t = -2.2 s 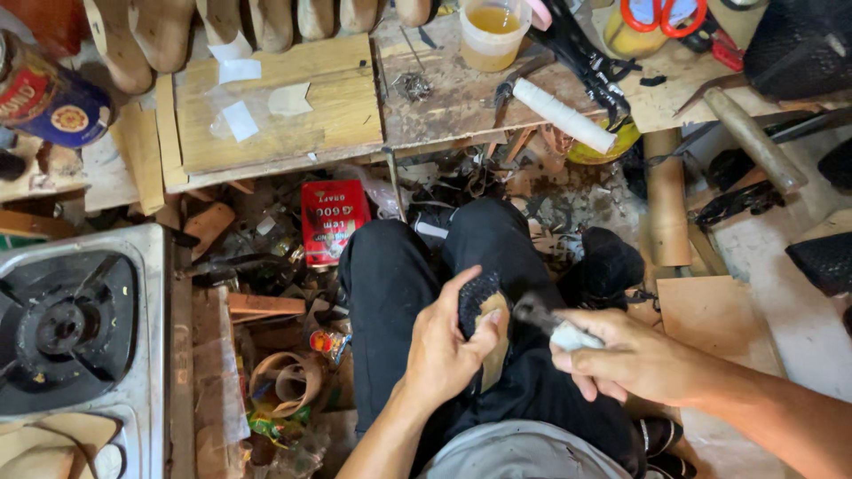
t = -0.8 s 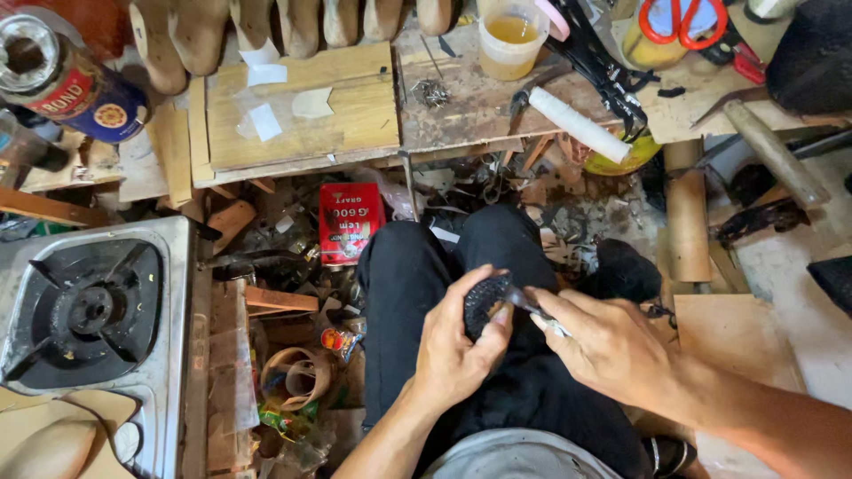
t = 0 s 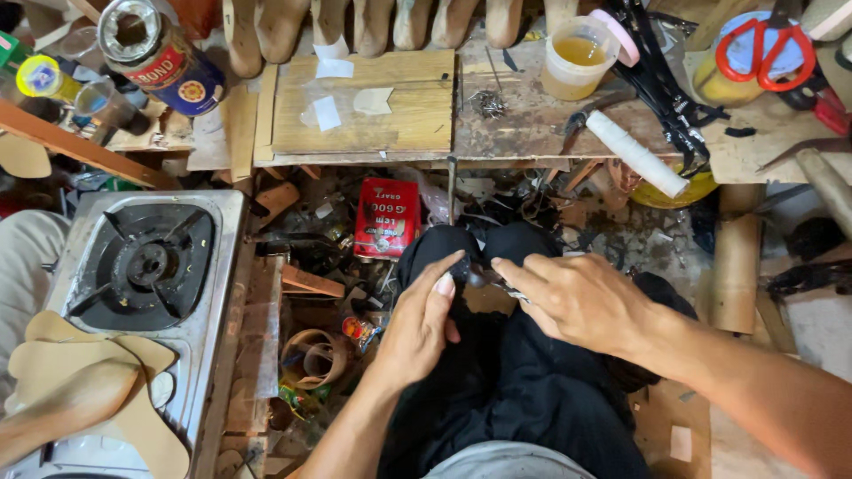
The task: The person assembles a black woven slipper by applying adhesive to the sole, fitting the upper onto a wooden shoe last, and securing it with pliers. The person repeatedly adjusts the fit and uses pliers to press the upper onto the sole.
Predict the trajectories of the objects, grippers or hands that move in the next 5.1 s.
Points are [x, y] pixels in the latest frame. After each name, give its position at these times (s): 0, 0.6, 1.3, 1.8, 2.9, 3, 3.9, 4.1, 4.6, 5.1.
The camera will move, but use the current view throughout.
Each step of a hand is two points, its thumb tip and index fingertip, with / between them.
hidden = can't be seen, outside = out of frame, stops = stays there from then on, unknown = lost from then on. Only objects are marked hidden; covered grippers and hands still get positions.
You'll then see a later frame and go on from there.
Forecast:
black woven slipper on a wooden last: [477, 287] [484, 309] [480, 310] [490, 318] [490, 324] [489, 321] [491, 321] [491, 320] [492, 321] [498, 323]
pliers with white-wrapped handles: [513, 290] [524, 333] [514, 325] [541, 346] [532, 362] [526, 360] [533, 365] [529, 361] [537, 354] [543, 360]
left hand: [445, 282]/[462, 255] [473, 311]/[477, 277] [472, 309]/[480, 271] [489, 334]/[484, 291] [483, 360]/[479, 304] [476, 357]/[475, 298] [476, 361]/[475, 297] [478, 358]/[474, 293] [484, 352]/[474, 287] [499, 353]/[488, 283]
right hand: [524, 305]/[500, 264] [520, 352]/[511, 334] [518, 339]/[501, 290] [549, 367]/[520, 339] [542, 383]/[512, 341] [526, 377]/[499, 333] [532, 384]/[510, 348] [545, 386]/[506, 342] [551, 376]/[519, 338] [565, 381]/[519, 322]

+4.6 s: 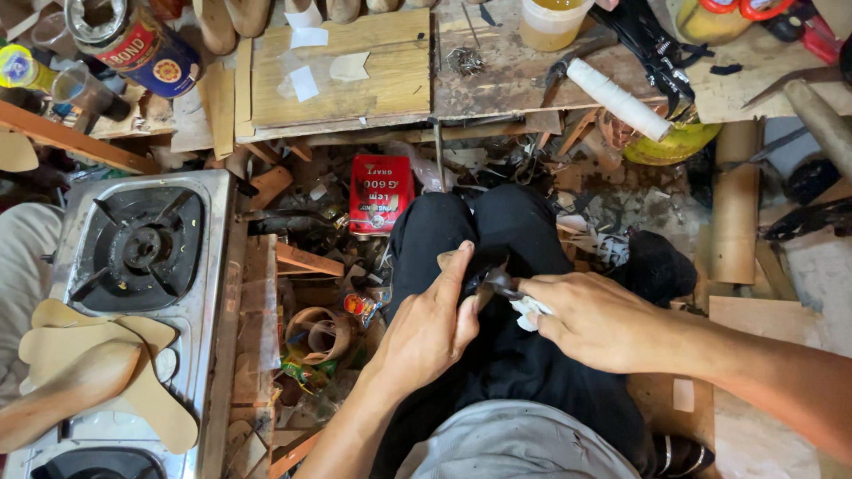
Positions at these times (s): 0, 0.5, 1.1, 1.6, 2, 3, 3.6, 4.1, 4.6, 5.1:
pliers with white-wrapped handles: [524, 303] [530, 308] [497, 311] [520, 308] [501, 306] [500, 332] [513, 341] [508, 325] [488, 326] [498, 339]
left hand: [472, 305]/[459, 241] [487, 304]/[471, 236] [455, 288]/[454, 243] [472, 311]/[462, 245] [468, 287]/[459, 242] [461, 313]/[456, 271] [461, 332]/[453, 285] [459, 317]/[453, 269] [452, 312]/[448, 274] [449, 329]/[446, 285]
right hand: [538, 323]/[507, 290] [552, 325]/[504, 273] [502, 324]/[490, 285] [534, 328]/[499, 282] [510, 318]/[498, 279] [511, 349]/[496, 311] [513, 354]/[504, 360] [500, 337]/[499, 338] [494, 342]/[492, 325] [498, 350]/[489, 357]

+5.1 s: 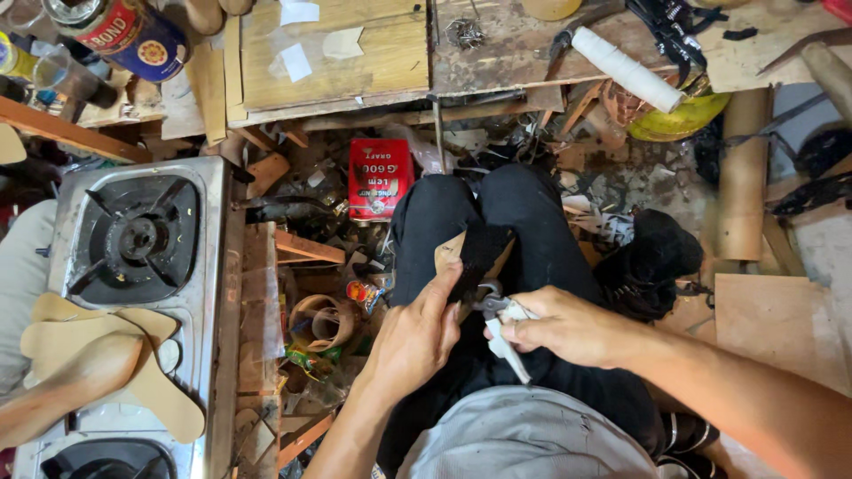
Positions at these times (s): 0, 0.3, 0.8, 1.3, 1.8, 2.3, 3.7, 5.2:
black woven slipper on a wooden last: [474, 265] [468, 264] [468, 260] [463, 260] [462, 260] [462, 313] [503, 261] [503, 265]
pliers with white-wrapped handles: [505, 321] [499, 313] [487, 305] [501, 303] [475, 301] [582, 381] [582, 357] [582, 357]
hammer with white-wrapped handle: [618, 64] [618, 64] [618, 64] [618, 64] [618, 64] [618, 64] [698, 234] [539, 191]
left hand: [454, 311]/[450, 266] [447, 304]/[443, 260] [443, 289]/[442, 256] [430, 280]/[431, 243] [421, 281]/[422, 240] [454, 272]/[467, 260] [488, 175]/[513, 186] [466, 155]/[499, 148]
right hand: [504, 332]/[495, 339] [495, 322]/[502, 336] [487, 318]/[495, 316] [488, 304]/[481, 306] [467, 317]/[481, 318] [568, 398]/[570, 374] [636, 278]/[640, 238] [552, 215]/[555, 181]

